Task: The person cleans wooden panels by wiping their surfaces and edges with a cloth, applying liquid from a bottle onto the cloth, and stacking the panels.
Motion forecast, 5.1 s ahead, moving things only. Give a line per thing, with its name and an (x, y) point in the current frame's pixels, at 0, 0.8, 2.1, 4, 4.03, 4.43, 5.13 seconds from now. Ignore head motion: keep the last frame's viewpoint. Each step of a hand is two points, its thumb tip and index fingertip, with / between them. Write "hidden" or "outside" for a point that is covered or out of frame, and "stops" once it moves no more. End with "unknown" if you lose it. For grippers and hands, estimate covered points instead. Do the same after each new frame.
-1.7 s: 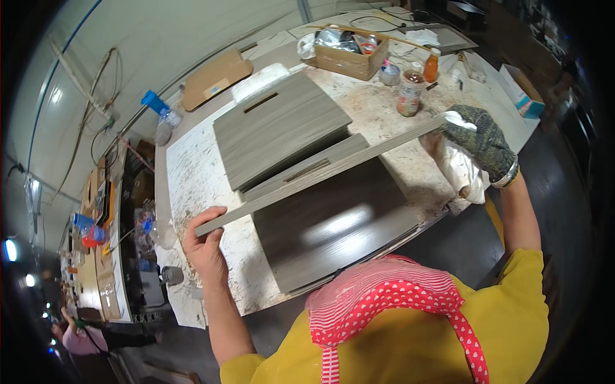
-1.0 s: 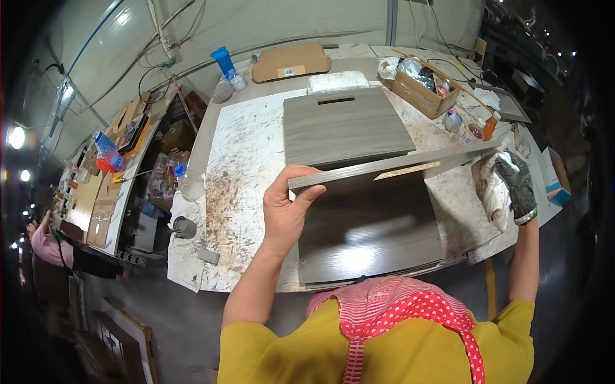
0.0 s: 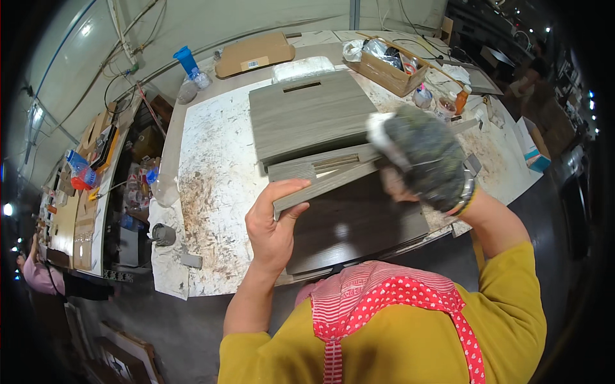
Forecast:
gray wood-grain panel with handle slot: (354, 175) (381, 142) (388, 140) (367, 159) (366, 158) (357, 157) (380, 150)
stained white cloth: (389, 158) (471, 144) (474, 144) (437, 179) (438, 179) (426, 181) (416, 190)
left hand: (310, 203)/(302, 187) (269, 177)/(259, 166) (259, 175)/(235, 147) (307, 187)/(306, 169) (299, 185)/(297, 167) (252, 189)/(257, 162) (373, 162)/(387, 143)
right hand: (394, 164)/(378, 136) (467, 117)/(463, 117) (485, 111)/(481, 93) (427, 156)/(420, 141) (427, 158)/(421, 147) (416, 155)/(410, 143) (398, 162)/(395, 143)

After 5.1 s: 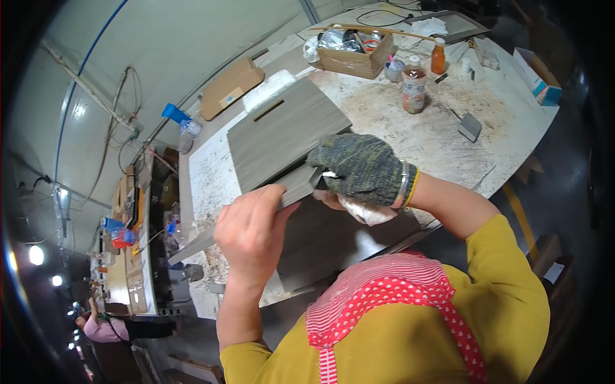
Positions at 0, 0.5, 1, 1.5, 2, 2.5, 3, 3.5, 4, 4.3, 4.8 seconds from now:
gray wood-grain panel with handle slot: (293, 187) (270, 192) (259, 203) (294, 147) (263, 149) (320, 206) (294, 186) (258, 215) (271, 214) (279, 213) (311, 205)
stained white cloth: (357, 207) (390, 159) (386, 162) (290, 139) (349, 132) (406, 159) (361, 187) (346, 223) (357, 234) (373, 237) (403, 223)
left hand: (284, 204)/(279, 190) (203, 243)/(199, 239) (222, 242)/(215, 235) (197, 243)/(192, 231) (171, 202)/(171, 190) (186, 248)/(209, 246) (318, 283)/(297, 246) (272, 281)/(257, 262) (289, 277)/(272, 256) (304, 269)/(284, 247) (338, 255)/(348, 219)
right hand: (329, 185)/(322, 166) (379, 132)/(370, 112) (366, 131)/(355, 119) (244, 187)/(251, 170) (340, 109)/(330, 104) (403, 209)/(394, 183) (345, 261)/(318, 252) (322, 200)/(305, 186) (330, 215)/(317, 202) (346, 221)/(329, 207) (391, 201)/(375, 191)

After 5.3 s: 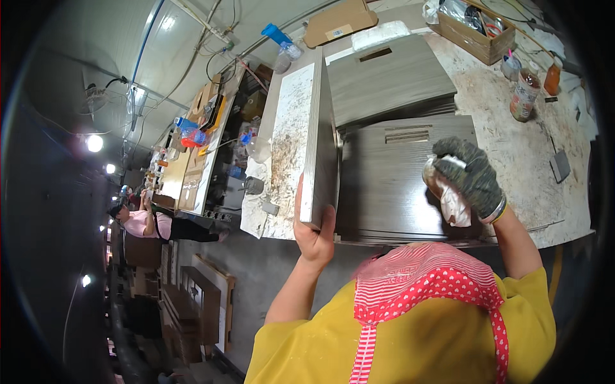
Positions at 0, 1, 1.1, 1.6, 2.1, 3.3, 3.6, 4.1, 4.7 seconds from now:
gray wood-grain panel with handle slot: (324, 146) (394, 161) (418, 170) (442, 166) (487, 179) stops
stained white cloth: (448, 195) (437, 180) (489, 156) (538, 172) (544, 189) (541, 202) (542, 203) (539, 208) (523, 212)
labeled plastic bottle with white cap: (524, 95) (524, 95) (524, 95) (524, 95) (522, 87) (522, 159) (524, 160) (535, 109) (533, 111)
left hand: (325, 213)/(305, 187) (379, 222)/(378, 192) (405, 229)/(420, 197) (441, 220)/(446, 190) (530, 96)/(512, 67) (511, 167)/(531, 162) (514, 166)/(533, 162) (532, 127)/(529, 100) (499, 143)/(493, 105)
right hand: (440, 169)/(439, 155) (441, 177)/(430, 146) (497, 158)/(497, 129) (555, 168)/(546, 147) (556, 191)/(553, 175) (546, 209)/(550, 192) (547, 211)/(549, 191) (548, 218)/(547, 204) (532, 215)/(528, 200)

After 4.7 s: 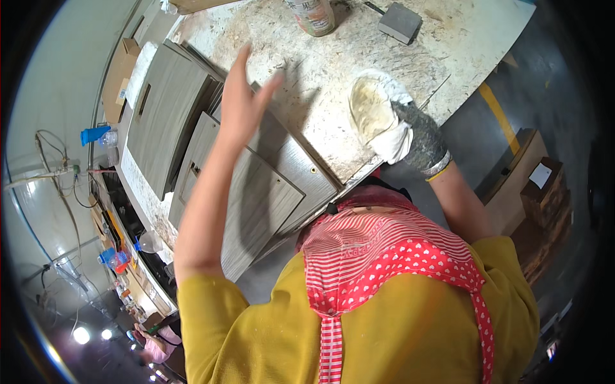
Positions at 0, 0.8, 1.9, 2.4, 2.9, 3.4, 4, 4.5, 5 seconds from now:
gray wood-grain panel with handle slot: (240, 196) (150, 251) (149, 285) (125, 253) (184, 308) (128, 260) (127, 250) (126, 244) (142, 249)
stained white cloth: (380, 113) (233, 102) (120, 274) (156, 330) (135, 313) (168, 337) (158, 333) (177, 301) (173, 341)
left hand: (282, 83)/(246, 51) (202, 277)/(176, 274) (199, 288)/(177, 289) (201, 301)/(188, 294) (199, 293)/(182, 290) (202, 298)/(184, 293) (201, 302)/(193, 302) (203, 297)/(182, 296) (197, 304)/(183, 303)
right hand: (393, 109)/(378, 94) (262, 109)/(238, 83) (118, 264)/(101, 263) (187, 333)/(161, 339) (143, 309)/(108, 297) (191, 338)/(167, 333) (184, 332)/(158, 339) (169, 280)/(138, 273) (190, 327)/(165, 335)

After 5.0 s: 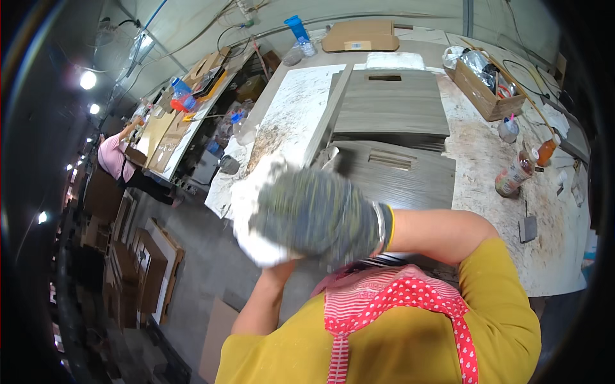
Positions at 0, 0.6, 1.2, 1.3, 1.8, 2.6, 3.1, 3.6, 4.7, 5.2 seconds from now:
gray wood-grain panel with handle slot: (321, 139) (299, 160) (273, 225) (332, 97) (348, 142) (364, 198) (359, 201) (368, 207) stops
gray wood-grain panel with handle slot: (387, 102) (387, 102) (387, 102) (387, 102) (387, 102) (387, 102) (387, 102) (387, 102) (387, 102) (378, 128)
stained white cloth: (252, 211) (326, 77) (291, 126) (274, 154) (283, 150) (468, 206) (468, 234) (452, 232) (476, 148) (457, 151)
left hand: (286, 218)/(274, 201) (280, 220)/(269, 205) (287, 218)/(271, 195) (287, 216)/(271, 194) (301, 210)/(293, 191) (412, 245)/(419, 226) (272, 173)/(263, 164) (313, 169)/(317, 166) (314, 130)/(320, 133) (337, 156)/(329, 163)
right hand: (287, 227)/(265, 200) (322, 98)/(320, 78) (296, 184)/(271, 162) (283, 221)/(251, 214) (297, 209)/(271, 186) (473, 190)/(470, 178) (473, 222)/(476, 211) (449, 213)/(457, 212) (478, 134)/(486, 134) (455, 132)/(460, 140)

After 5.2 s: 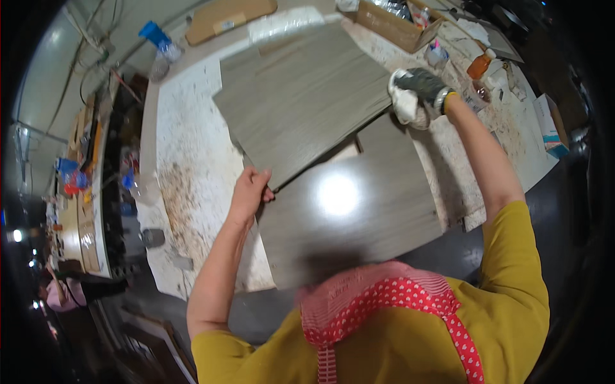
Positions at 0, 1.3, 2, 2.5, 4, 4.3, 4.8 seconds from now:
gray wood-grain panel with handle slot: (300, 108) (340, 190) (337, 180) (339, 179) (352, 147) (371, 217) (350, 199)
stained white cloth: (406, 101) (292, 150) (259, 159) (423, 107) (479, 144) (482, 192) (426, 184)
left hand: (270, 169)/(263, 182) (266, 195)/(254, 173) (257, 201)/(250, 184) (255, 197)/(245, 177) (205, 187)/(198, 164) (258, 274)/(271, 259) (264, 244)/(250, 217)
right hand: (398, 81)/(403, 87) (293, 184)/(287, 169) (271, 167)/(266, 148) (421, 127)/(421, 125) (483, 139)/(485, 114) (480, 206)/(487, 188) (417, 209)/(413, 184)

